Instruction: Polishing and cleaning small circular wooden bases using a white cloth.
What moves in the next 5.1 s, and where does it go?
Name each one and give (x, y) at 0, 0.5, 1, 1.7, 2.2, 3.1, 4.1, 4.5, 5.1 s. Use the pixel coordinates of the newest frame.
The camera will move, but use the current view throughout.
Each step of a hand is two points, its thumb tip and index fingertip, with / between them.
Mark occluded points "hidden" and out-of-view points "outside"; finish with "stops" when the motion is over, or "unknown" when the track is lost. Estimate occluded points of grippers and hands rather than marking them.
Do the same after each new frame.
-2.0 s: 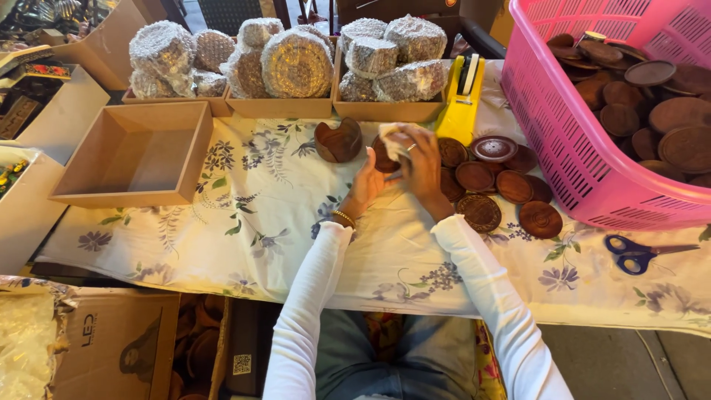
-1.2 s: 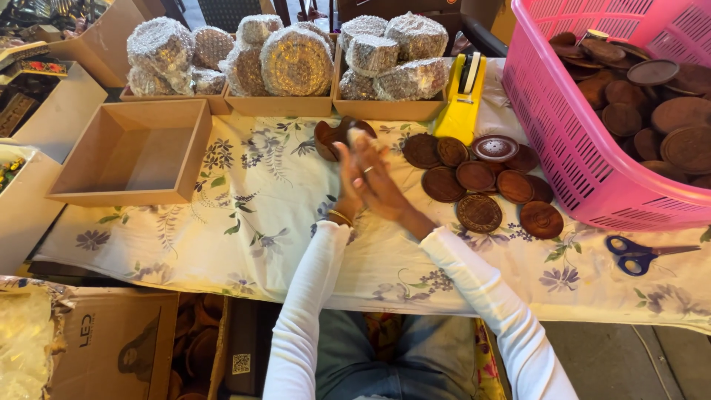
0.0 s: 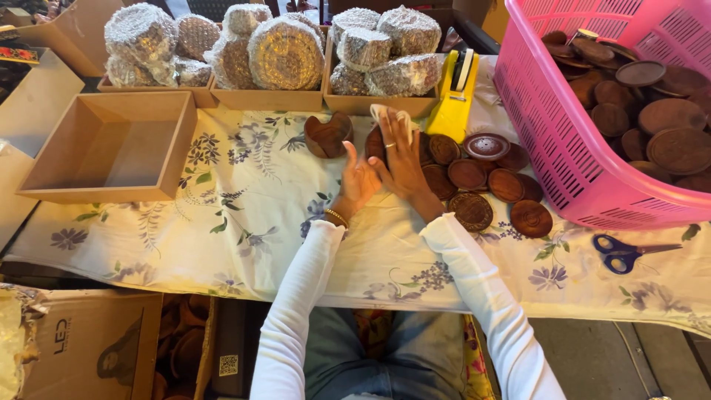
white cloth: (388, 117) (384, 140) (375, 144) (384, 128) (402, 129) (375, 137) (383, 126) (387, 122) (396, 136)
round dark wooden base: (375, 146) (373, 147) (384, 141) (391, 152) (395, 160) (377, 160) (373, 153) (373, 153) (362, 142)
left hand: (342, 142)/(379, 134) (342, 139)/(380, 125) (347, 141)/(379, 131) (353, 146)/(385, 137) (370, 148)/(403, 139) (345, 147)/(388, 137) (340, 143)/(383, 136) (341, 140)/(382, 134) (326, 137)/(370, 136)
right hand: (365, 157)/(383, 115) (386, 149)/(375, 130) (381, 157)/(370, 140) (369, 160)/(359, 140) (394, 146)/(393, 128) (381, 148)/(375, 128) (373, 155)/(378, 122) (396, 150)/(387, 119) (361, 152)/(367, 117)

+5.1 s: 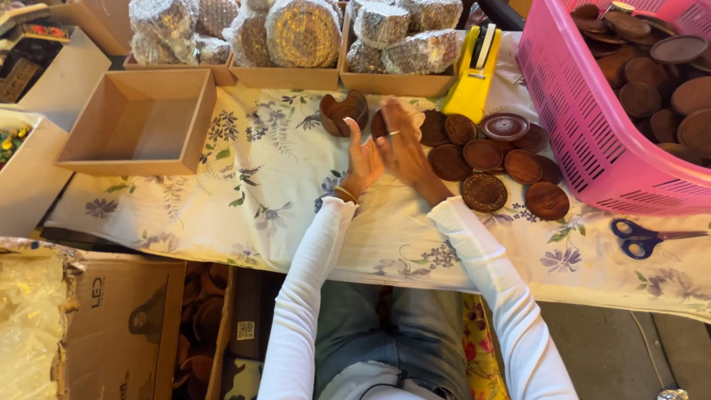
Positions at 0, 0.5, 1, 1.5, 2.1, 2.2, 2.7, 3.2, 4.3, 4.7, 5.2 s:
white cloth: (414, 120) (377, 115) (364, 118) (360, 124) (367, 139) (360, 144) (379, 153) (374, 133) (376, 128) (381, 133) (367, 124)
round dark wooden base: (380, 127) (378, 141) (376, 131) (373, 120) (371, 122) (369, 122) (368, 135) (372, 127) (363, 123) (373, 136) (359, 129)
left hand: (344, 121)/(388, 121) (346, 126)/(390, 117) (348, 126)/(385, 116) (331, 123)/(376, 112) (333, 122)/(374, 114) (333, 121)/(372, 115) (343, 122)/(377, 118) (342, 122)/(379, 119) (324, 123)/(368, 108) (346, 126)/(384, 118) (329, 128)/(372, 119)
right hand: (379, 136)/(386, 100) (378, 137)/(371, 116) (367, 143)/(361, 116) (375, 142)/(360, 124) (377, 143)/(370, 129) (368, 150)/(361, 137) (375, 135)/(370, 125) (372, 137)/(362, 129) (378, 133)/(380, 104) (376, 136)/(382, 103) (363, 143)/(369, 108)

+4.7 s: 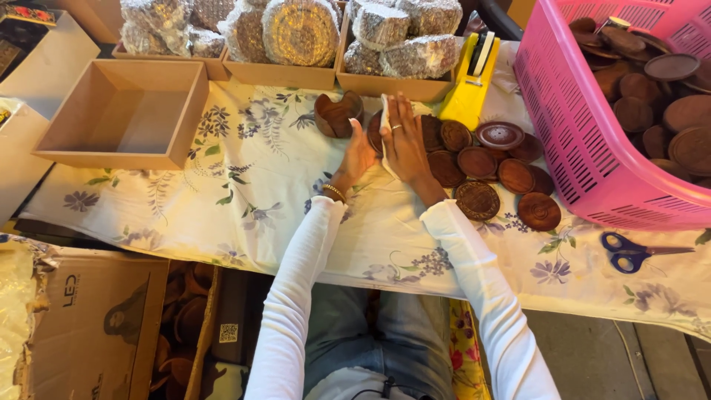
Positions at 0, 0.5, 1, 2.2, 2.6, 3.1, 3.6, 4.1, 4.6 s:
white cloth: (386, 128) (372, 118) (387, 139) (374, 113) (401, 118) (388, 108) (363, 125) (372, 126) (373, 134)
round dark wooden base: (377, 131) (363, 124) (377, 152) (366, 133) (391, 142) (378, 133) (349, 126) (369, 146) (375, 155)
left hand: (351, 119)/(388, 113) (333, 121)/(376, 114) (365, 130)/(388, 134) (350, 116)/(365, 118) (387, 137)/(394, 135) (380, 135)/(384, 133) (342, 116)/(354, 117) (366, 130)/(377, 130) (370, 137)/(379, 140)
right hand: (380, 130)/(388, 98) (368, 137)/(375, 102) (386, 128)/(387, 104) (375, 127)/(380, 103) (402, 116)/(404, 111) (399, 121)/(395, 105) (360, 141)/(369, 114) (387, 125)/(367, 127) (380, 140)/(365, 135)

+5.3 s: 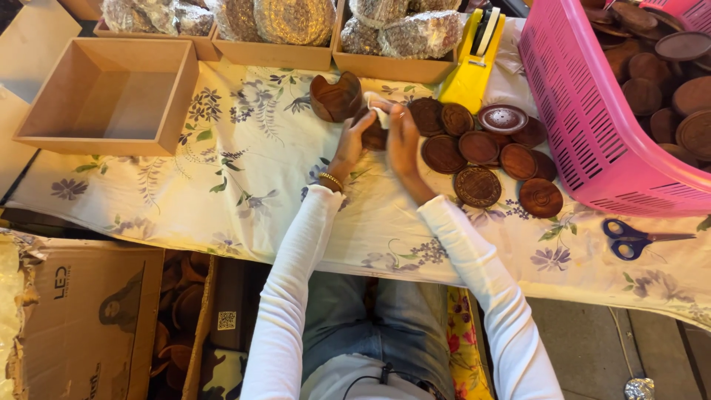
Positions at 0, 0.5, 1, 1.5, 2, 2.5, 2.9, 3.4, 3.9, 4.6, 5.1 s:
white cloth: (379, 109) (384, 108) (360, 101) (353, 114) (392, 109) (380, 122) (403, 134) (401, 137) (401, 143) (408, 143) (453, 131)
round dark wooden base: (373, 131) (383, 137) (374, 94) (362, 101) (372, 115) (381, 127) (388, 137) (338, 92) stops
left hand: (369, 110)/(378, 114) (381, 124)/(383, 115) (350, 105)/(374, 96) (335, 101)/(372, 94) (359, 113)/(394, 103) (361, 120)/(386, 132) (388, 115)/(396, 127) (340, 104)/(345, 87) (335, 114)/(341, 97) (332, 114)/(336, 99) (375, 119)/(383, 101)
right hand: (396, 107)/(374, 109) (406, 106)/(382, 106) (358, 132)/(364, 98) (353, 135)/(350, 114) (386, 123)/(390, 96) (375, 128)/(379, 105) (398, 100)/(406, 95) (398, 104)/(408, 104) (395, 108)/(405, 103) (410, 119)/(425, 117) (457, 118)/(463, 106)

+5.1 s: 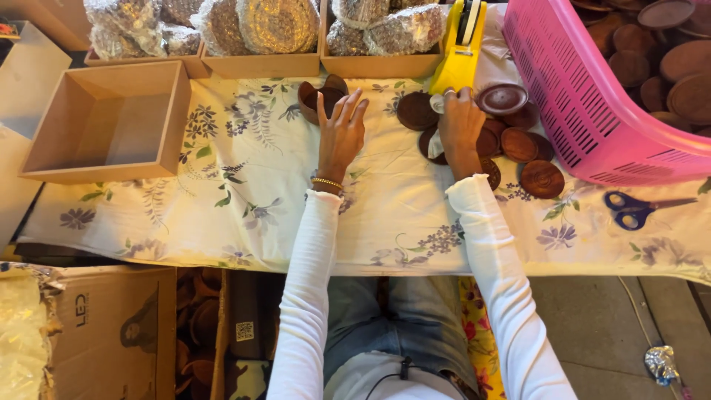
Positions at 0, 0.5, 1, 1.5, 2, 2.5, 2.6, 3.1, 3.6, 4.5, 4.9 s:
white cloth: (437, 124) (409, 121) (392, 110) (350, 126) (362, 107) (350, 110) (340, 114) (334, 117) (329, 124) (342, 115) (351, 107)
round dark wooden base: (417, 110) (406, 96) (366, 117) (349, 103) (345, 105) (341, 106) (340, 100) (354, 101) (345, 98) (361, 99) (374, 103)
left hand: (358, 119)/(364, 101) (381, 125)/(373, 92) (349, 109)/(379, 103) (307, 109)/(355, 95) (323, 107)/(369, 97) (310, 111)/(352, 102) (309, 108)/(343, 99) (322, 107)/(350, 101) (323, 108)/(349, 101) (331, 104)/(358, 104) (348, 112)/(370, 106)
right hand: (439, 111)/(443, 99) (412, 123)/(414, 102) (403, 105)/(403, 72) (360, 147)/(345, 104) (375, 123)/(361, 93) (344, 136)/(352, 93) (337, 147)/(336, 108) (346, 134)/(333, 113) (341, 139)/(325, 119) (356, 121)/(345, 108) (371, 123)/(360, 100)

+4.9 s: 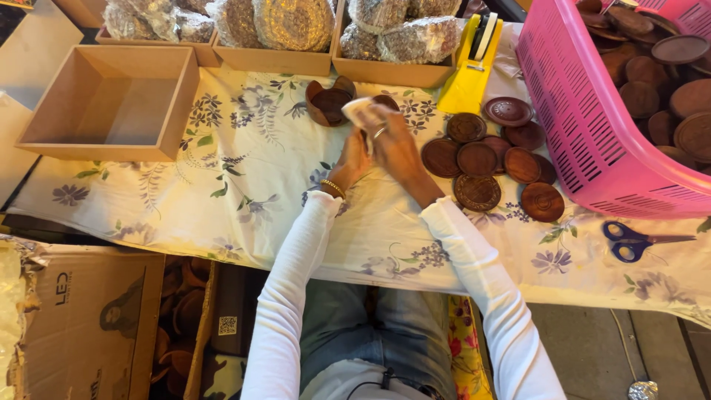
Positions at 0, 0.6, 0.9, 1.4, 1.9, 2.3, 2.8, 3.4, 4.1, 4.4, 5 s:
white cloth: (359, 111) (363, 102) (351, 110) (361, 106) (345, 129) (368, 112) (356, 122) (367, 118) (360, 124) (379, 112) (363, 119)
round dark wooden base: (382, 109) (359, 120) (357, 101) (365, 128) (364, 129) (363, 130) (366, 135) (366, 137) (367, 140) (374, 132) hidden
left hand: (355, 115)/(377, 111) (335, 108)/(365, 101) (328, 111)/(354, 102) (384, 135)/(383, 125) (376, 140)/(369, 118) (378, 137)/(368, 124) (376, 136)/(368, 122) (373, 139)/(373, 130) (376, 141)/(370, 127) (381, 143)/(374, 119) (372, 140)/(371, 120)
right hand: (377, 128)/(368, 104) (369, 125)/(363, 102) (359, 140)/(353, 106) (380, 126)/(368, 90) (365, 136)/(345, 115) (379, 126)/(379, 97) (379, 124)/(362, 103) (376, 134)/(358, 114) (374, 130)/(361, 109) (392, 119)/(387, 99) (374, 136)/(359, 114)

